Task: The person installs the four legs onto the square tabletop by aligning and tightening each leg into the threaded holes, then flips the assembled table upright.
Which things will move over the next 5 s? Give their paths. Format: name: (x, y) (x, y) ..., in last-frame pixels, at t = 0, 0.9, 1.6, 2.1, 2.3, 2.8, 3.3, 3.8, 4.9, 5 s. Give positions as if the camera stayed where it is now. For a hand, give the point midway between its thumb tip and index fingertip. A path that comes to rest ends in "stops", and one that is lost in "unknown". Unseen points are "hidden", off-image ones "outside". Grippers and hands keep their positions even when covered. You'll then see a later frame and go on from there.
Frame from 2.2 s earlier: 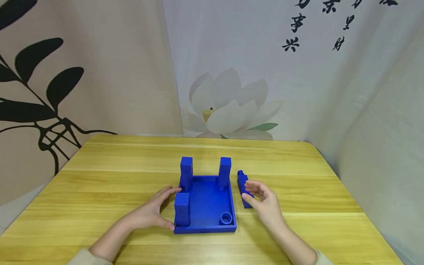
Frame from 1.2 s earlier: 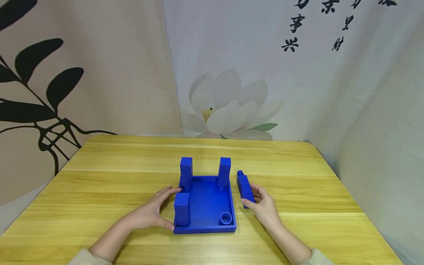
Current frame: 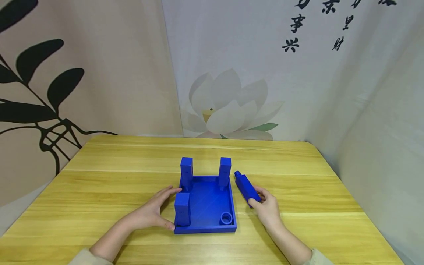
blue square table leg: (248, 189) (258, 181) (260, 179) (263, 182) (261, 182) (253, 187) (240, 190) (235, 197) (231, 206) (230, 206)
right hand: (247, 194) (257, 183) (262, 175) (264, 174) (262, 174) (251, 177) (236, 179) (229, 187) (224, 195) (224, 196)

